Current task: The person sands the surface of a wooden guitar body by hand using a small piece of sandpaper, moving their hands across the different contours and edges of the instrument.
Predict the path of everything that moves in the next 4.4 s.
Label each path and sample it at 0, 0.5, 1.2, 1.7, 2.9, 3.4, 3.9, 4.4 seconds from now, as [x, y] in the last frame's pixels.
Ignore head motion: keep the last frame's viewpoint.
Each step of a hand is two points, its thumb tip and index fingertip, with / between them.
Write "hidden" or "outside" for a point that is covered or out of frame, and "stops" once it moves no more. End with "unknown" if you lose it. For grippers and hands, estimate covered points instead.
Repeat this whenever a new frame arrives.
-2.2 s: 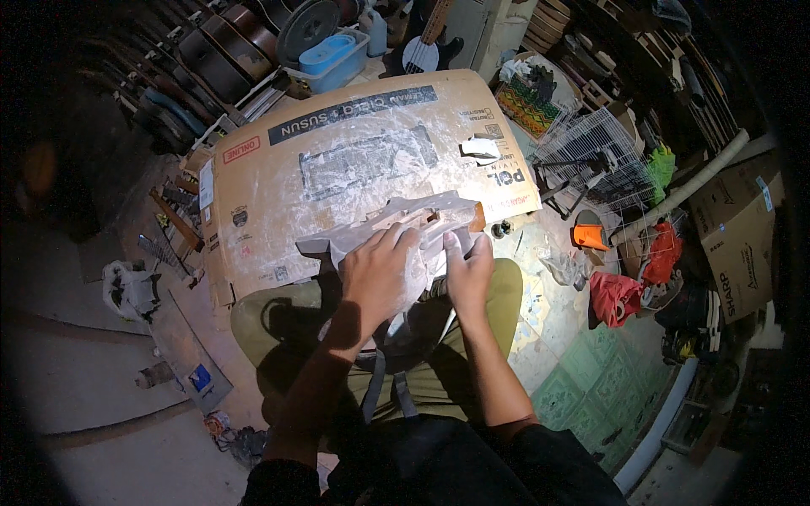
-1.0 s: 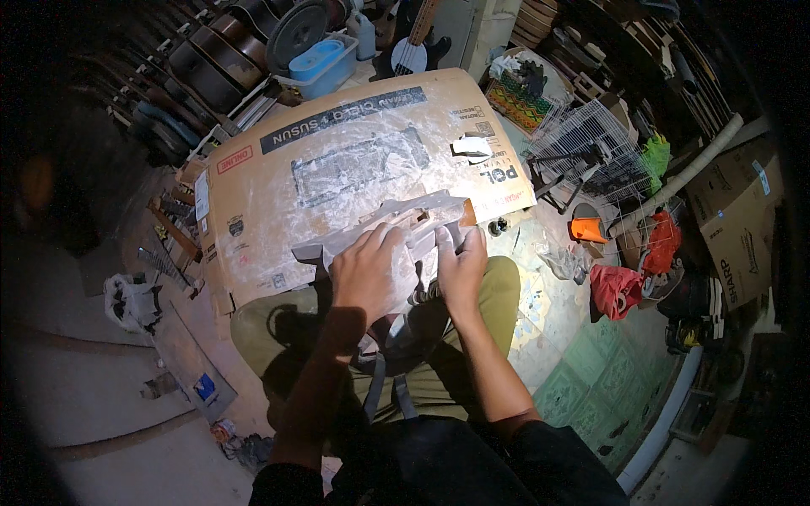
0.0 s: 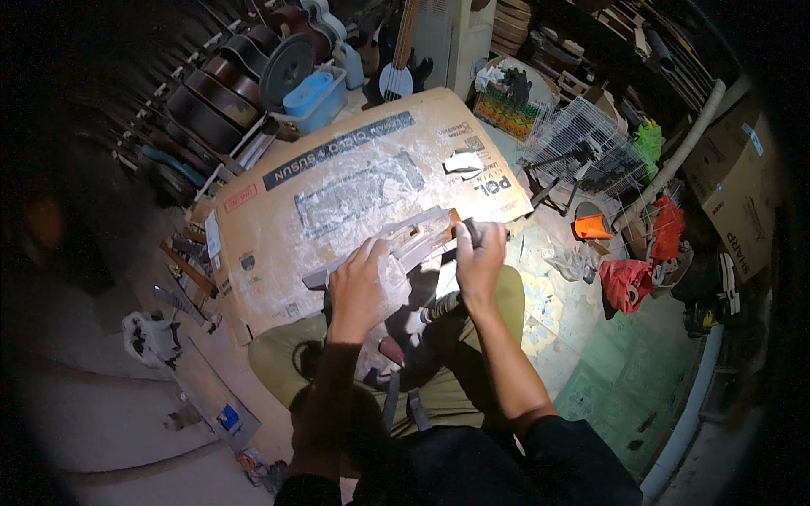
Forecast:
small piece of sandpaper: [471, 231] [442, 261] [460, 272] [408, 256] [408, 242] stops
left hand: [392, 271]/[383, 246] [388, 264]/[375, 241] [382, 265]/[373, 240] [395, 272]/[381, 246] [390, 259]/[380, 231] [392, 253]/[380, 226] [395, 260]/[383, 230] [391, 264]/[383, 232]
right hand: [454, 233]/[464, 235] [432, 277]/[437, 224] [447, 272]/[452, 265] [400, 265]/[409, 255] [395, 253]/[404, 243] [396, 250]/[406, 244] [398, 251]/[410, 251] [399, 248]/[408, 242]

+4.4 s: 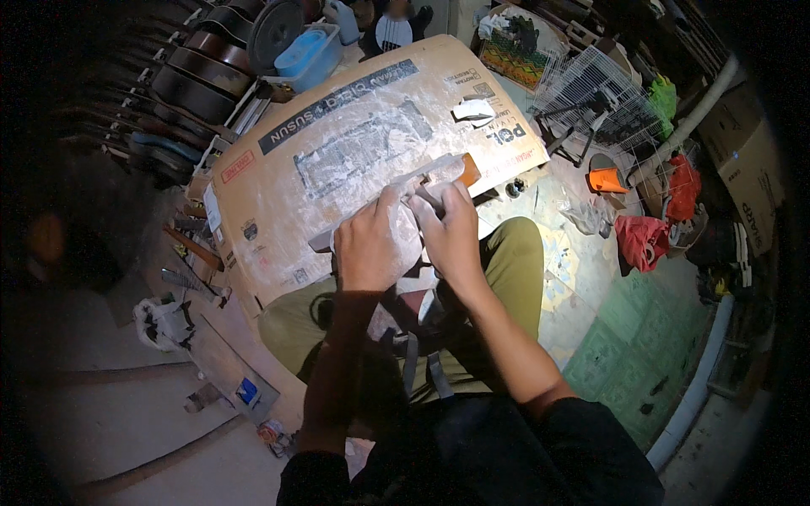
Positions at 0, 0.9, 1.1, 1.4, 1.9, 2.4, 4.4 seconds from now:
wooden electric guitar body: [401, 206] [408, 208] [413, 207] [411, 204] [410, 199] [375, 176] [380, 173]
small piece of sandpaper: [430, 196] [428, 219] [424, 180] [432, 254] [420, 252] [453, 237] [443, 233]
left hand: [406, 220]/[396, 185] [406, 221]/[396, 191] [405, 226]/[393, 189] [407, 225]/[387, 173] [399, 225]/[384, 172] [366, 178]/[346, 148] [361, 148]/[351, 138]
right hand: [414, 203]/[424, 196] [417, 218]/[425, 211] [419, 190]/[428, 182] [424, 257]/[421, 211] [425, 256]/[415, 207] [448, 242]/[456, 223] [434, 226]/[430, 216]

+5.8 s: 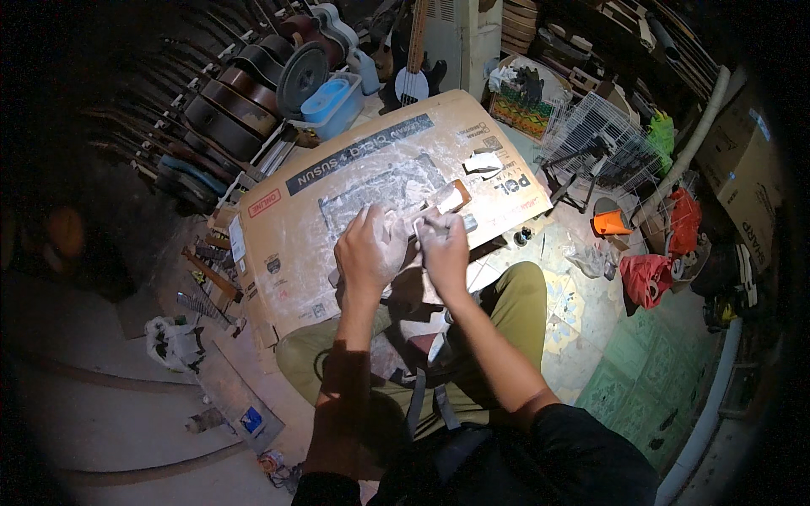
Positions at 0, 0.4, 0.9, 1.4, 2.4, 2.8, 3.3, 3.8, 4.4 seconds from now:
wooden electric guitar body: [408, 228] [405, 224] [401, 223] [404, 237] [409, 235] [407, 233] [406, 229] [412, 227] [415, 243]
small piece of sandpaper: [430, 224] [429, 218] [417, 230] [427, 233] [424, 231] [414, 215] [446, 263] [444, 302] [454, 275]
left hand: [390, 220]/[384, 211] [385, 216]/[381, 206] [382, 212]/[378, 202] [388, 228]/[386, 221] [389, 227]/[378, 222] [387, 225]/[382, 218] [383, 218]/[375, 210] [398, 242]/[390, 225] [413, 262]/[399, 235]
right hand: [421, 226]/[431, 225] [415, 225]/[425, 225] [410, 223]/[422, 221] [413, 235]/[424, 230] [412, 235]/[424, 230] [408, 224]/[424, 222] [433, 267]/[447, 265] [439, 301]/[441, 298] [445, 280]/[442, 278]

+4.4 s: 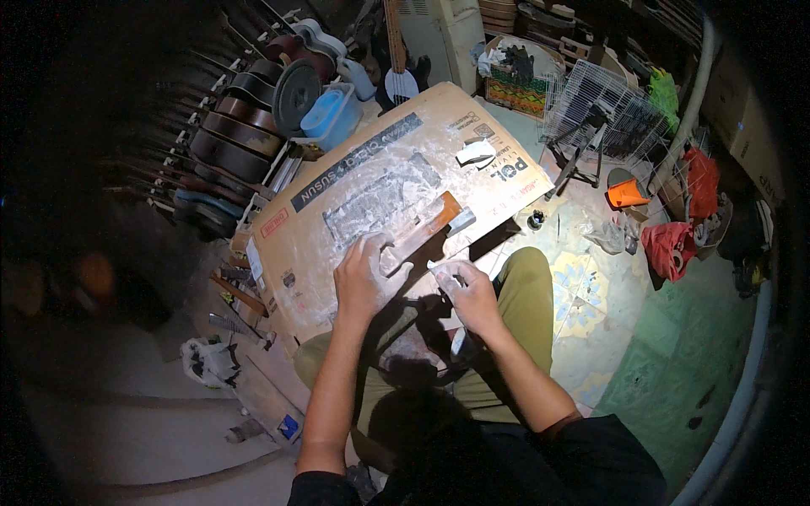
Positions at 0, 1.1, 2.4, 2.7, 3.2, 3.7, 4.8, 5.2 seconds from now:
wooden electric guitar body: [402, 245] [412, 262] [414, 254] [410, 251] [405, 255] [408, 246] stops
small piece of sandpaper: [447, 272] [432, 267] [428, 262] [424, 253] [424, 258] [421, 257] [421, 287] [437, 276]
left hand: [403, 264]/[386, 240] [394, 281]/[395, 252] [393, 271]/[390, 240] [405, 263]/[386, 236] [381, 265]/[387, 234] [400, 258]/[385, 233] [392, 262]/[380, 229] [393, 267]/[381, 232]
right hand: [438, 278]/[436, 276] [423, 273]/[430, 267] [418, 266]/[429, 264] [417, 258]/[426, 255] [416, 257]/[422, 253] [410, 253]/[419, 244] [417, 292]/[412, 246] [433, 277]/[428, 232]

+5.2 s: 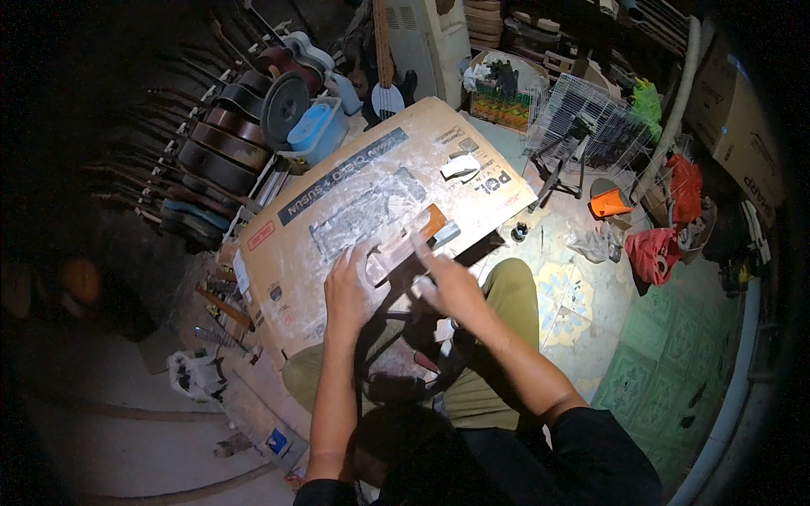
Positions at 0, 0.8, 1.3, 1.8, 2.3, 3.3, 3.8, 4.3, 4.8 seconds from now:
wooden electric guitar body: [392, 253] [405, 285] [413, 303] [409, 304] [408, 301] [393, 285] [386, 274] [381, 265] [380, 256]
small piece of sandpaper: [423, 287] [498, 300] [501, 312] [471, 304] [464, 305] [450, 277] [432, 255] [414, 248] [399, 250]
left hand: [380, 279]/[368, 245] [411, 326]/[421, 300] [444, 357]/[453, 336] [449, 353]/[449, 331] [447, 345]/[427, 321] [425, 314]/[396, 267] [401, 289]/[379, 255] [391, 274]/[371, 243] [379, 265]/[361, 242]
right hand: [420, 289]/[414, 244] [490, 302]/[487, 293] [496, 328]/[491, 312] [473, 328]/[462, 316] [472, 322]/[459, 309] [451, 304]/[444, 284] [442, 283]/[423, 256] [430, 273]/[408, 249] [424, 275]/[400, 249]

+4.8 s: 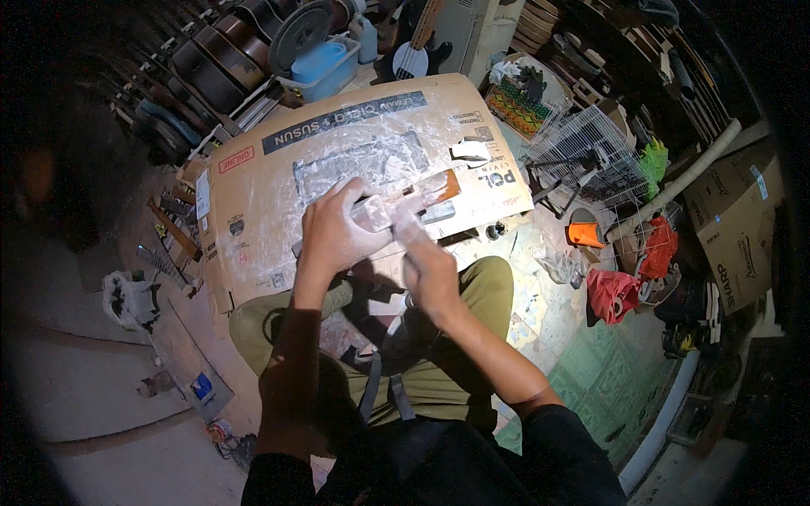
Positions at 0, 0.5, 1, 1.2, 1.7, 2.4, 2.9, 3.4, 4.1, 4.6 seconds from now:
wooden electric guitar body: [386, 218] [386, 201] [387, 201] [382, 201] [382, 200] [387, 194] [388, 197] [394, 200] [394, 197] [395, 205]
small piece of sandpaper: [405, 218] [470, 178] [400, 207] [391, 213] [390, 214] [413, 282] [402, 287] [416, 259] [414, 210] [409, 204]
left hand: [382, 227]/[370, 196] [374, 214]/[358, 182] [370, 219]/[362, 186] [368, 219]/[359, 187] [370, 218]/[350, 192] [358, 195]/[358, 172] [358, 195]/[356, 177] [378, 200]/[365, 187] [398, 192]/[388, 188] [404, 196]/[396, 188]
right hand: [423, 251]/[407, 216] [461, 207]/[461, 174] [396, 238]/[406, 199] [388, 244]/[400, 206] [384, 244]/[397, 202] [412, 296]/[418, 269] [402, 295]/[401, 278] [419, 271]/[414, 259] [428, 227]/[417, 211] [414, 211]/[402, 201]

